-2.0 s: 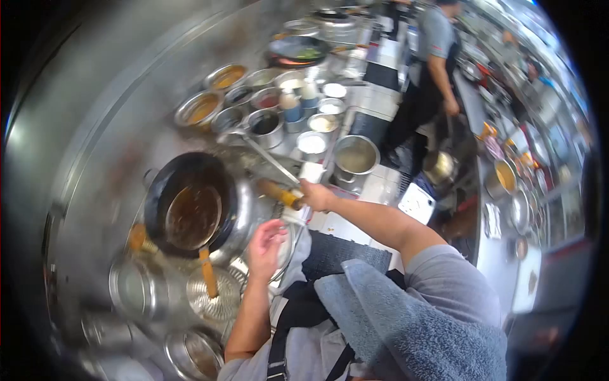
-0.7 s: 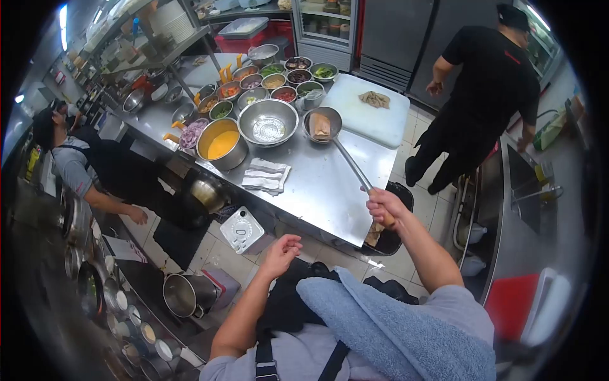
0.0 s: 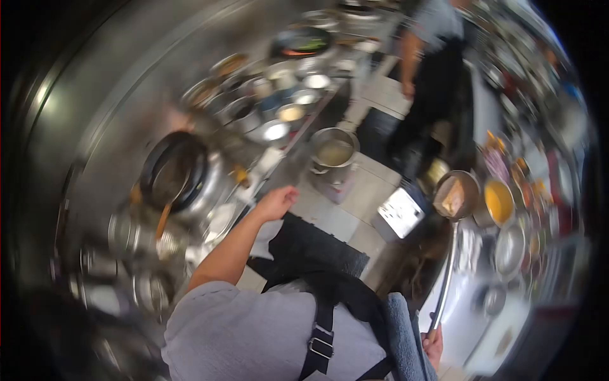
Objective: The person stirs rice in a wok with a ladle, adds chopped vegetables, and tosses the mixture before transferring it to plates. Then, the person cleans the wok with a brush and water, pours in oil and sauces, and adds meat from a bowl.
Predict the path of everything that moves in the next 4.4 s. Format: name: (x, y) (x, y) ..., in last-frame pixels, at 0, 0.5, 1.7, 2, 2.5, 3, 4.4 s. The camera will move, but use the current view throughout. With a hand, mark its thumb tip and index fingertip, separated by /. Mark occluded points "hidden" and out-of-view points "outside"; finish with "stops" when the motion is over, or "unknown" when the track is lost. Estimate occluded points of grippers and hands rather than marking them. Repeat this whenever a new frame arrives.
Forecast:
long steel ladle with wooden handle: (453, 243) (212, 190) (163, 145) (213, 153) (248, 144) (256, 161) (256, 161)
piece of salmon: (454, 197) (226, 154) (169, 175) (172, 171) (172, 171) hidden hidden
left hand: (289, 202)/(295, 195) (147, 242)/(146, 239) (161, 211)/(163, 210) (158, 224)/(154, 219) (236, 219)/(240, 215) (284, 220)/(289, 216) outside
right hand: (425, 336)/(435, 315) (296, 237)/(288, 221) (213, 184)/(210, 161) (256, 181)/(254, 164) (276, 178)/(273, 158) (387, 277)/(394, 262) outside

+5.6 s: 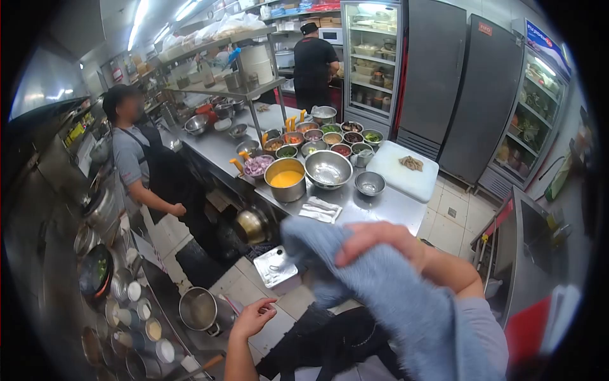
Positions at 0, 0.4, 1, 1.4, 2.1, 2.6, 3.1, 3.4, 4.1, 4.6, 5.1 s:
blue towel: (390, 291) outside outside outside outside outside (324, 349) stops
left hand: (275, 311)/(275, 301) (249, 312)/(249, 306) (282, 300)/(286, 296) (364, 284)/(375, 283) (389, 229)/(352, 251) (291, 326)/(295, 324) (314, 316)/(319, 311) (337, 313)/(341, 308) outside outside unknown
right hand: (375, 291)/(337, 263) outside unknown

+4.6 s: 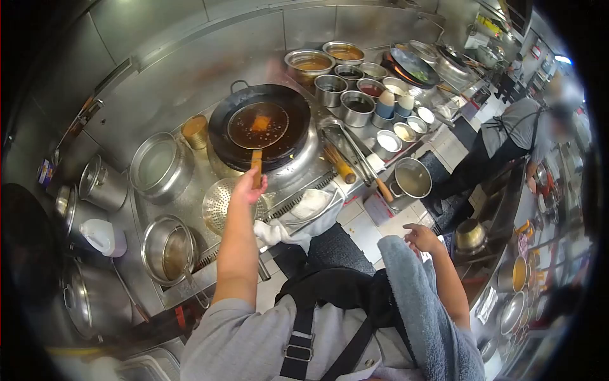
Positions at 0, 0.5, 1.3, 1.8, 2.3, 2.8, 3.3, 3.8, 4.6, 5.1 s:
wire skimmer with wooden handle: (258, 130) (245, 120) (265, 146) hidden hidden hidden (265, 143) stops
steel bowl of red meat: outside outside outside outside outside outside (467, 269) (337, 202) (242, 162) (257, 121)
long metal tongs: (346, 155) (346, 155) (346, 155) (346, 155) (346, 155) (346, 155) (346, 155) (346, 155) (363, 141) (308, 108)
left hand: (257, 166)/(259, 169) (244, 170)/(240, 163) (267, 188)/(260, 168) (360, 217)/(367, 209) (416, 275)/(423, 272) (428, 274)/(434, 269) (458, 266)/(458, 245) (319, 224)/(317, 201) (247, 184)/(231, 174) (252, 134)/(230, 124)
right hand: (408, 237)/(405, 227) (397, 245)/(393, 236) (415, 286)/(414, 281) (435, 337)/(435, 334) outside outside (483, 273)/(481, 269) (375, 176)/(377, 161) (388, 171)/(385, 168) (354, 95)/(344, 86)

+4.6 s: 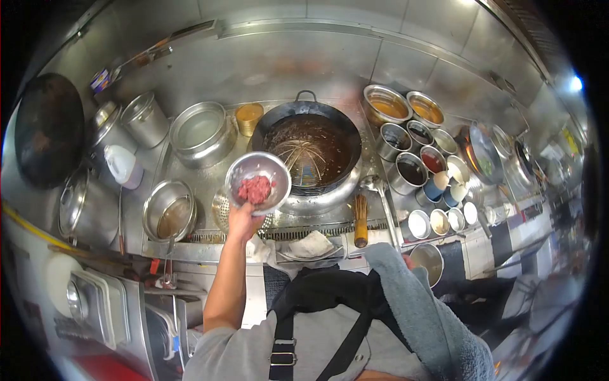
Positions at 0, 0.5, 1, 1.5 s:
steel bowl of red meat: (258, 183) (292, 151) (273, 142) (273, 138)
long metal tongs: (392, 214) (348, 162) (350, 137) (321, 130)
left hand: (253, 204)/(246, 187) (281, 161)/(266, 139) (270, 152)/(258, 141) (268, 142)/(262, 134)
right hand: (397, 258)/(397, 252) (398, 175)/(393, 160) (379, 153)/(381, 142) (366, 142)/(363, 130)

